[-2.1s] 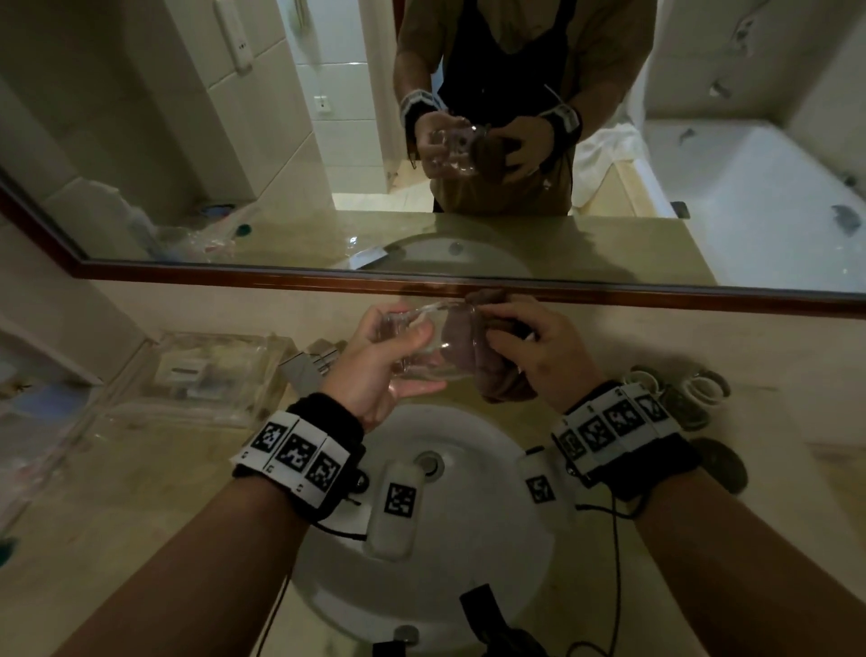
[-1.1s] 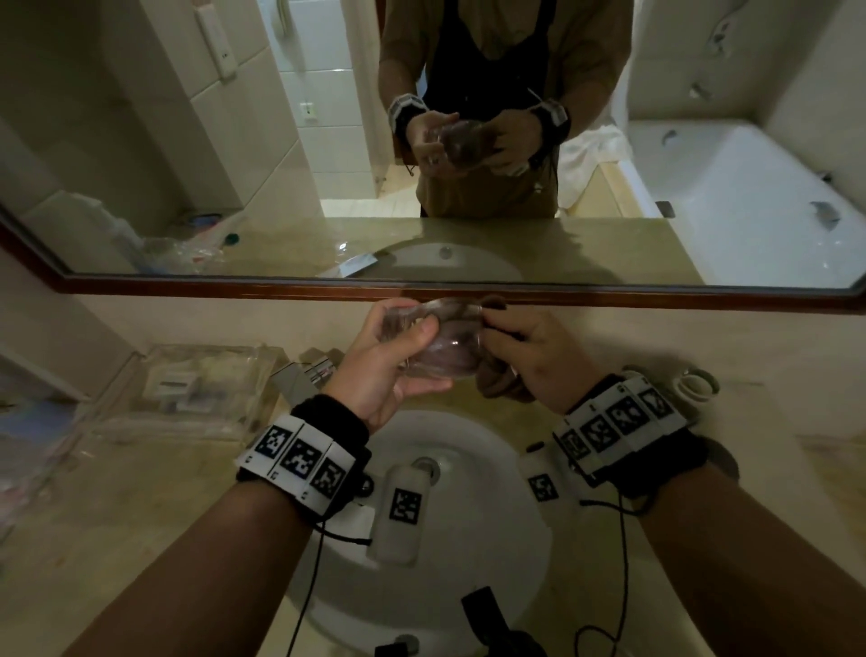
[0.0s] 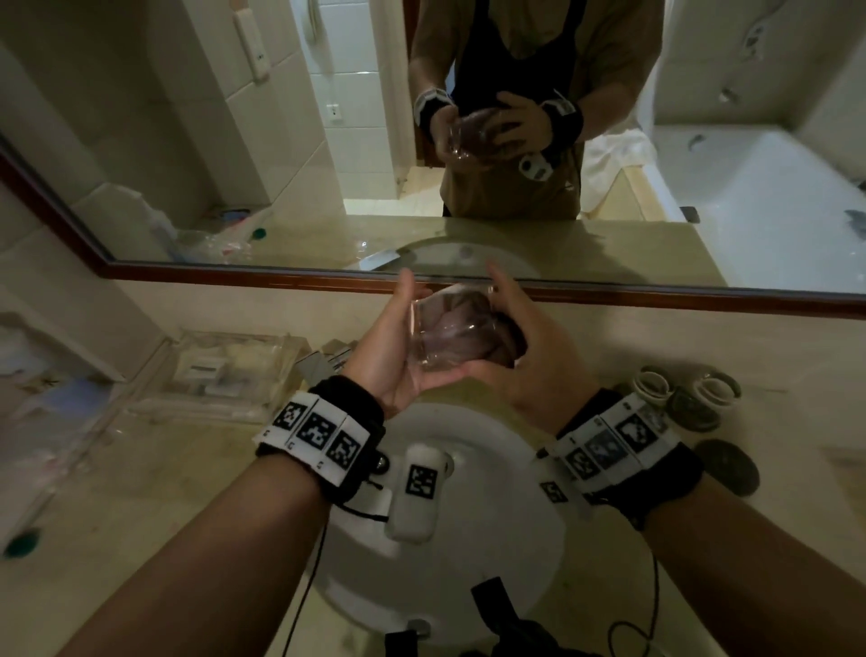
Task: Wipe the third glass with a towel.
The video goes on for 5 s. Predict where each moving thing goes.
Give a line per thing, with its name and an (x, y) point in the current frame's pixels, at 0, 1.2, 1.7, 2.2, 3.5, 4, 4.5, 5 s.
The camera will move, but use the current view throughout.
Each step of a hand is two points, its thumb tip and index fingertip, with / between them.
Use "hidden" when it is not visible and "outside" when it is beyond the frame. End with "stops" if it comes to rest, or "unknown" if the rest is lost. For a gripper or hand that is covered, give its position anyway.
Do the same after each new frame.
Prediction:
clear drinking glass: (456, 329) (449, 328) (416, 316) (398, 328) (412, 306) (429, 304) stops
brown towel: (479, 333) (472, 324) (435, 318) (408, 334) (436, 305) (449, 307) stops
left hand: (419, 270)/(466, 301) (421, 286)/(462, 311) (379, 277)/(388, 294) (366, 271)/(403, 295) (394, 265)/(431, 293) (410, 260)/(434, 277) (397, 263)/(402, 272) (392, 278)/(410, 274)
right hand: (460, 364)/(485, 262) (440, 353)/(461, 276) (384, 358)/(435, 243) (365, 374)/(409, 240) (384, 332)/(417, 235) (396, 339)/(438, 250) (390, 338)/(445, 260) (390, 345)/(445, 260)

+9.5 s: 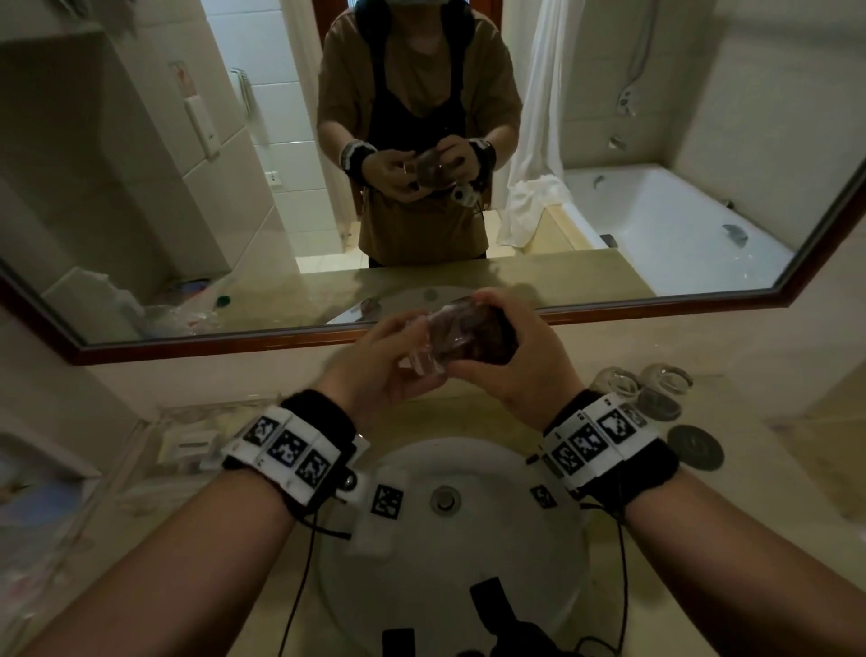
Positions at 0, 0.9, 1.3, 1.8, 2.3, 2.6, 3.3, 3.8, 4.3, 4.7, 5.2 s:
clear drinking glass: (457, 335) (446, 326) (456, 318) (453, 326) (453, 325) (457, 323) (456, 317) (450, 316) (456, 327) (450, 358) (451, 359)
brown towel: (483, 335) (470, 327) (482, 319) (478, 327) (476, 323) (481, 321) (480, 317) (482, 317) (482, 323) (482, 359) (485, 351)
left hand: (433, 323)/(441, 319) (422, 307)/(426, 298) (449, 323)/(437, 293) (445, 326)/(435, 300) (441, 312)/(435, 296) (441, 305)/(442, 300) (428, 283)/(443, 301) (446, 312)/(431, 289) (428, 308)/(432, 298) (479, 378)/(459, 326) (459, 373)/(460, 337)
right hand: (443, 364)/(468, 295) (435, 358)/(457, 281) (448, 346)/(466, 281) (443, 362)/(463, 292) (434, 359)/(462, 281) (443, 354)/(465, 280) (442, 350)/(467, 274) (448, 338)/(466, 274) (448, 360)/(455, 280) (467, 335)/(461, 310) (483, 308)/(479, 309)

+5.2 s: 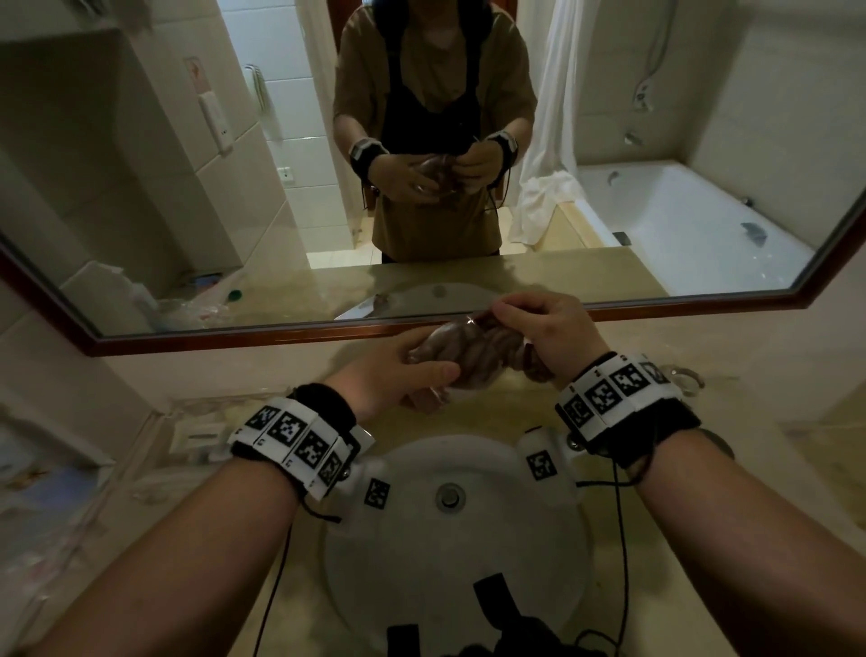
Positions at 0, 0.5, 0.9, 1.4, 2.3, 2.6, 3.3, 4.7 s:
clear drinking glass: (455, 356) (406, 325) (419, 326) (426, 340) (538, 343) (576, 347) (450, 340) (801, 380)
brown towel: (490, 350) (520, 285) (482, 317) (479, 331) (536, 359) (559, 359) (498, 362) (840, 421)
left hand: (462, 371)/(464, 335) (398, 310)/(418, 316) (422, 288)/(427, 305) (439, 297)/(430, 300) (494, 280)/(481, 314) (541, 306)/(506, 309) (493, 309)/(465, 313) (737, 386)/(703, 368)
right hand: (488, 306)/(484, 307) (559, 259)/(552, 256) (470, 288)/(477, 278) (463, 308)/(467, 285) (549, 303)/(539, 301) (558, 313)/(562, 315) (498, 312)/(504, 314) outside/(852, 391)

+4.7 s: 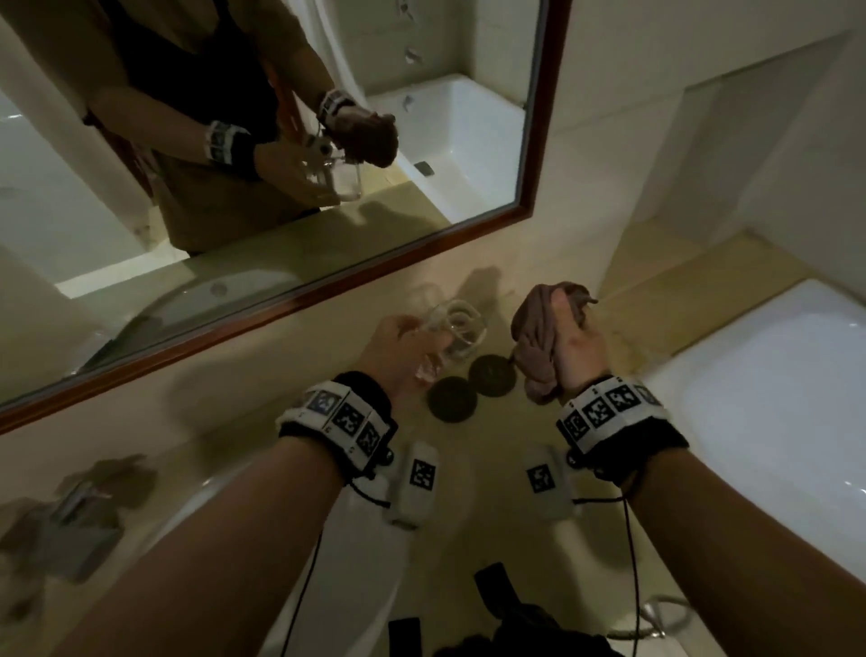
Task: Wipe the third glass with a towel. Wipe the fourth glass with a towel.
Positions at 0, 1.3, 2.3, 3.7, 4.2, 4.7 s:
clear drinking glass: (448, 339) (502, 359) hidden (492, 359) stops
brown towel: (541, 336) (563, 363) (477, 338) (272, 432) (160, 491) (97, 547)
clear drinking glass: (404, 388) (404, 388) (404, 392) (228, 469) (133, 517) (79, 552)
left hand: (450, 335)/(426, 322) (508, 368)/(500, 338) (424, 394)/(377, 358) (181, 449)/(203, 454) (98, 486)/(138, 479) (10, 526)/(94, 489)
right hand: (561, 294)/(547, 302) (570, 324)/(569, 334) (473, 301)/(470, 305) (226, 395)/(239, 395) (113, 452)/(131, 466) (37, 510)/(68, 500)

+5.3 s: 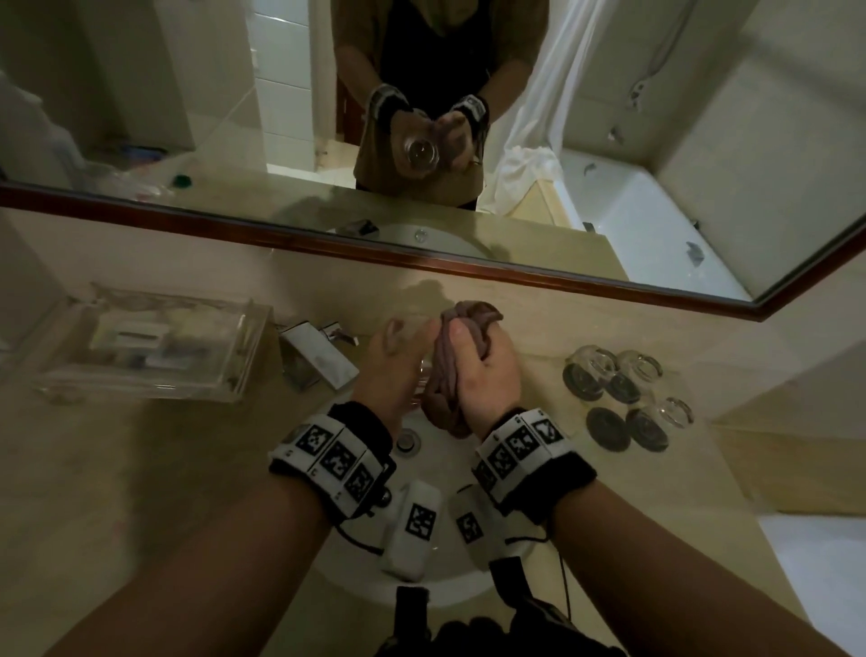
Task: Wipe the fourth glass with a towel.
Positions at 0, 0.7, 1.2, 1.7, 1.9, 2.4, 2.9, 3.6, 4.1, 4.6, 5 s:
brown towel: (453, 360) (478, 350) (480, 352) (481, 353) (486, 354) (478, 345) (486, 342) (491, 350) (496, 357) (501, 346) (518, 330)
clear drinking glass: (410, 356) (438, 336) (437, 338) (444, 337) (452, 338) (440, 332) (451, 325) (451, 336) (451, 334) (449, 320) (439, 318)
left hand: (435, 317)/(413, 320) (453, 290)/(444, 313) (450, 296)/(438, 318) (463, 294)/(443, 319) (435, 293)/(460, 321) (451, 285)/(439, 313) (448, 290)/(459, 318) (460, 289)/(461, 318) (468, 298)/(468, 332) (470, 312)/(446, 305) (449, 311)/(437, 296)
right hand: (454, 317)/(452, 320) (489, 311)/(485, 307) unknown

